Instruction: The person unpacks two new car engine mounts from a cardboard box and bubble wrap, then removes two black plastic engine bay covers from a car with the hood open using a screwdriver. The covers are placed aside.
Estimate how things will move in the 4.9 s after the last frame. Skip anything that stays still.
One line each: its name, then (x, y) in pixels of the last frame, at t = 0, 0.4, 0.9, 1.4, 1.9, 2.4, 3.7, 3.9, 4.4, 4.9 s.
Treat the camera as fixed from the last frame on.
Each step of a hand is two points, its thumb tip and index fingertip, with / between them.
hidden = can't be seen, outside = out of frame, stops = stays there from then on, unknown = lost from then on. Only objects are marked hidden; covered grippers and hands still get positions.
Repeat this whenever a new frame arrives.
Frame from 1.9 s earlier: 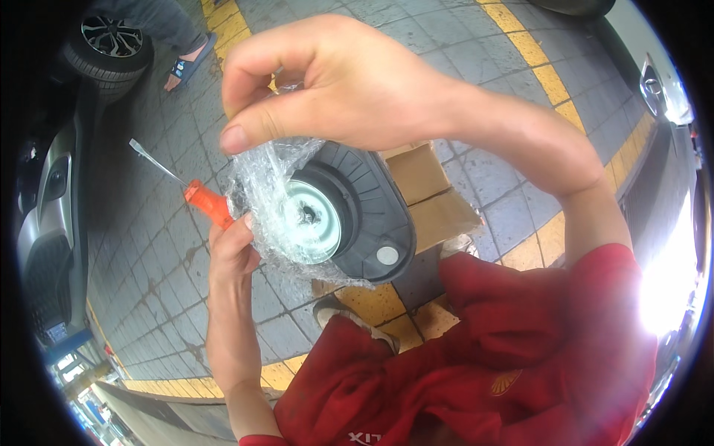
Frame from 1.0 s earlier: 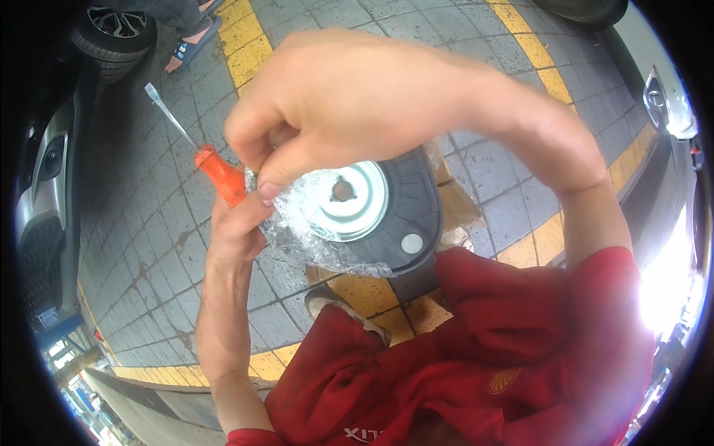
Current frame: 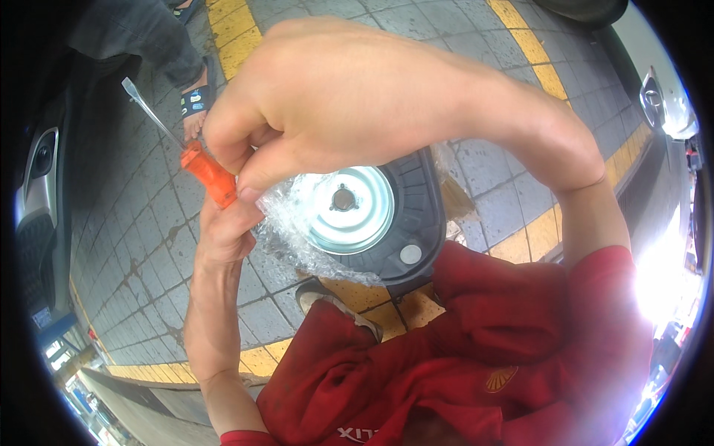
orange-handled flathead screwdriver: (193, 159) (199, 150) (199, 145) (197, 137) (195, 134) (172, 138) (188, 187) (186, 195) (175, 231) (155, 235)
black triangular engine mount: (351, 205) (346, 207) (342, 188) (310, 144) (312, 111) (313, 100) outside outside outside outside
clear bubble wrap pouch: (290, 229) (275, 213) (268, 184) (264, 147) (278, 116) (304, 114) (256, 106) (260, 109) (277, 153) (276, 200)
left hand: (258, 207)/(255, 139) (248, 187)/(264, 150) (242, 185)/(258, 152) (222, 157)/(251, 129) (207, 144)/(248, 140) (224, 144)/(232, 149) (215, 183)/(214, 191) (220, 191)/(216, 199) (228, 191)/(224, 191) (225, 199)/(207, 193)
right hand: (253, 190)/(258, 168) (249, 181)/(252, 155) (234, 205)/(238, 143) (367, 178)/(299, 119) (341, 150)/(330, 85) (322, 26)/(337, 68) outside outside outside outside

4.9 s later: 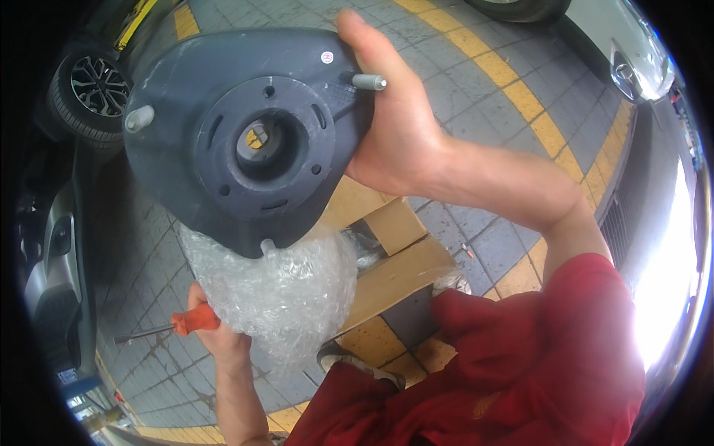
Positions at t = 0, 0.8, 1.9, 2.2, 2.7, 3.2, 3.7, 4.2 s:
orange-handled flathead screwdriver: (183, 323) (151, 283) (137, 304) (141, 337) (145, 362) (145, 359) (140, 350) (135, 343)
black triangular engine mount: (257, 139) (281, 117) (241, 207) (239, 218) (232, 228) stops
clear bubble wrap pouch: (279, 288) (200, 197) hidden hidden hidden hidden hidden hidden
left hand: (237, 292)/(221, 287) (178, 263)/(186, 256) (173, 317)/(187, 242) (180, 344)/(183, 267) (187, 367)/(177, 287) (189, 366)/(175, 285) (181, 363)/(173, 278) (170, 363)/(178, 275)
right hand: (354, 8)/(263, 62) (365, 20)/(291, 58) (323, 48)/(242, 124) (321, 47)/(238, 129) (320, 42)/(230, 133) (321, 32)/(224, 133) (313, 33)/(224, 131) (311, 38)/(220, 133)

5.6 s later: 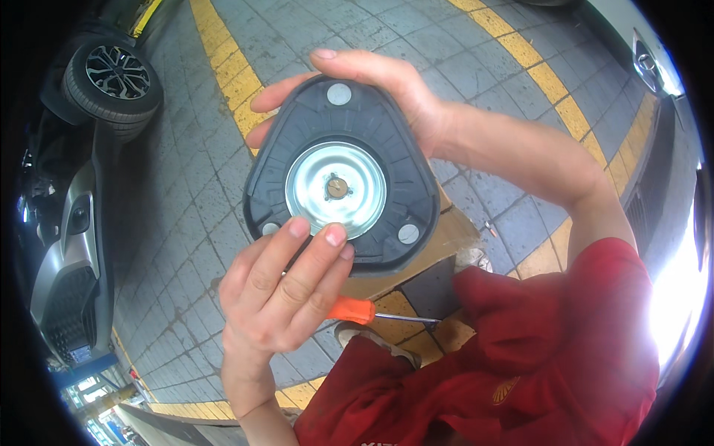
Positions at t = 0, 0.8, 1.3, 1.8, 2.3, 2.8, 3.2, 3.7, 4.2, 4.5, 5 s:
orange-handled flathead screwdriver: (364, 312) (376, 324) (386, 335) (384, 327) (362, 325) (349, 329) (344, 335) (351, 341) (364, 340) (373, 339) (378, 336)
black triangular engine mount: (338, 181) (348, 190) (353, 194) (353, 189) (343, 190) (339, 193) (342, 192) (343, 188) (342, 186) (343, 187) (341, 195)
left hand: (322, 258)/(341, 252) (335, 273)/(352, 269) (341, 285)/(361, 284) (339, 280)/(353, 279) (316, 271)/(330, 272) (306, 267)/(311, 261) (311, 266)/(305, 261) (316, 271)/(305, 261) (319, 272)/(326, 274) (319, 279)/(332, 285) (321, 287)/(341, 290)
right hand: (315, 45)/(256, 112) (318, 36)/(250, 118) (319, 28)/(244, 117) (317, 21)/(240, 120) (303, 29)/(251, 127) (311, 40)/(276, 120) (323, 45)/(290, 121) (326, 54)/(287, 131) (320, 22)/(254, 124) (325, 7)/(238, 120) outside/(232, 110)

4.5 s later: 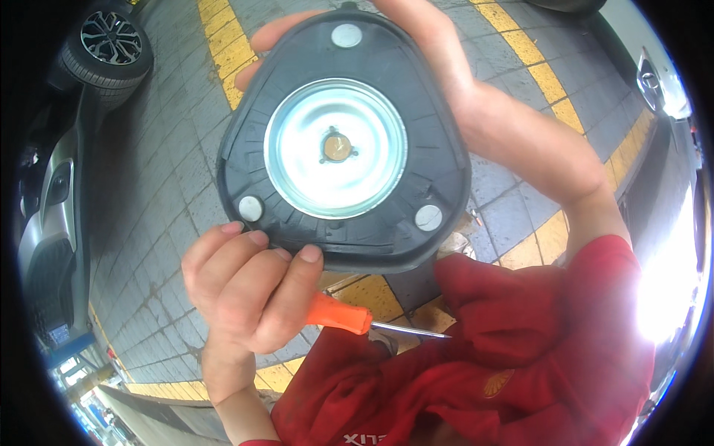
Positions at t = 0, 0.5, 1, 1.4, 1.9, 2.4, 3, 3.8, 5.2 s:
orange-handled flathead screwdriver: (359, 321) (366, 318) (366, 310) (361, 304) (368, 311) (366, 315) (367, 321) (345, 315) (135, 216)
black triangular engine mount: (341, 145) (354, 148) (352, 147) (339, 149) (344, 147) (350, 151) (351, 151) (333, 151) (240, 121)
left hand: (302, 252)/(318, 258) (304, 261)/(327, 264) (311, 254)/(329, 252) (306, 254)/(333, 242) (314, 249)/(330, 247) (306, 254)/(329, 236) (308, 259)/(327, 246) (301, 246)/(304, 230) (191, 187)/(201, 158)
right hand: outside/(232, 61) outside/(228, 48) outside/(242, 42) outside/(245, 58) outside/(223, 71) outside/(227, 65) outside/(226, 65) outside/(239, 69) (314, 16)/(292, 84)

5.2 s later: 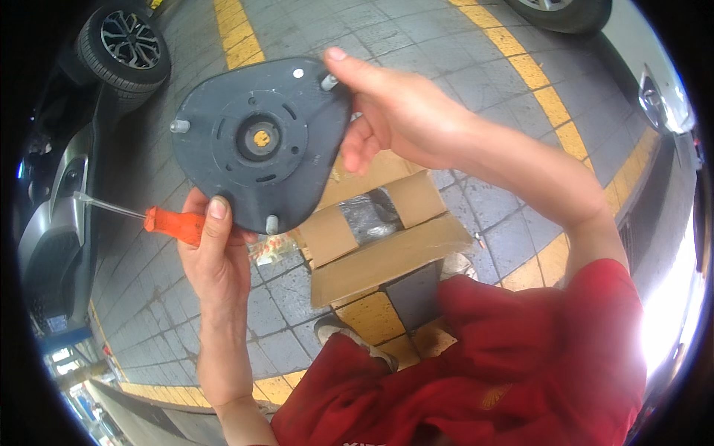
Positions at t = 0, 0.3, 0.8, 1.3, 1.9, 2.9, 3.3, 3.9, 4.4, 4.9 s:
orange-handled flathead screwdriver: (156, 220) (149, 237) (152, 236) (154, 227) (356, 228) (286, 255) (300, 269) (305, 257) (285, 248) (328, 222)
black triangular engine mount: (260, 139) (262, 150) (285, 147) (286, 152) (383, 86) (393, 122) stops
bubble-wrapped engine mount: (369, 216) (369, 216) (369, 216) (369, 216) (369, 216) (369, 216) (344, 231) (339, 238) (349, 209) (426, 63)
clear plastic bag: hidden hidden hidden hidden hidden (343, 211) (329, 242) (357, 239) (388, 203) (446, 88)
brown cardboard box: (374, 225) (374, 225) (374, 225) (374, 225) (374, 225) (370, 231) (368, 232) (364, 241) (354, 240) (369, 236)
left hand: (213, 198)/(222, 172) (205, 219)/(218, 187) (208, 219)/(228, 185) (214, 213)/(236, 183) (363, 251)/(344, 238) (327, 254)/(313, 256) (332, 256)/(317, 259) (333, 252)/(321, 257) (314, 251)/(305, 256) (342, 238)/(326, 236)
right hand: (335, 49)/(311, 109) (334, 49)/(310, 120) (370, 39)/(315, 84) (318, 92)/(321, 124) (394, 78)/(393, 88) (346, 249)/(330, 220) (344, 243)/(322, 220) (380, 230)/(355, 219) (410, 175)/(393, 152) (461, 72)/(433, 51)

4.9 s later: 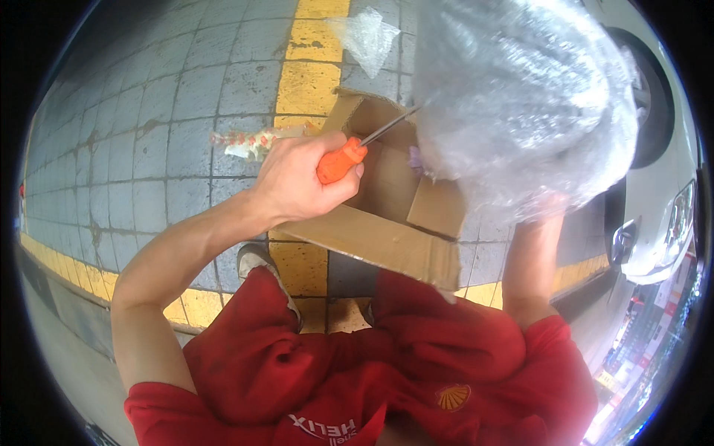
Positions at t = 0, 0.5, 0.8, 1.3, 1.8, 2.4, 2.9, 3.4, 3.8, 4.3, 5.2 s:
orange-handled flathead screwdriver: (353, 152) (368, 129) (410, 205) (365, 120) (346, 105) (281, 60) (315, 74) (363, 94) (310, 13) (355, 89) (429, 209)
bubble-wrapped engine mount: (524, 95) (538, 103) (539, 110) (494, 134) (482, 196) (536, 141) (570, 200) (534, 175) (492, 128) (618, 162) (587, 161)
clear plastic bag: (524, 123) (542, 147) (546, 158) (510, 159) (425, 188) (414, 107) (464, 147) (470, 127) (443, 106) (439, 165) (451, 187)
brown cardboard box: (382, 190) (432, 186) stops
left hand: (358, 175)/(339, 164) (390, 176)/(394, 173) (401, 224)/(407, 203) (374, 85)/(412, 101) (379, 164)/(401, 115) (343, 102)/(338, 57) (380, 122)/(373, 78) (404, 123)/(399, 83) (351, 51)/(354, 46) (394, 125)/(403, 102) (407, 179)/(412, 179)
right hand: (557, 127)/(547, 97) (607, 150)/(601, 119) (617, 160)/(610, 129) (611, 181)/(609, 150) (537, 215)/(534, 237) (503, 185)/(499, 172) (472, 131)/(447, 116) (481, 113)/(459, 105) (520, 112)/(491, 107) (610, 127)/(600, 116) (596, 122)/(578, 98)

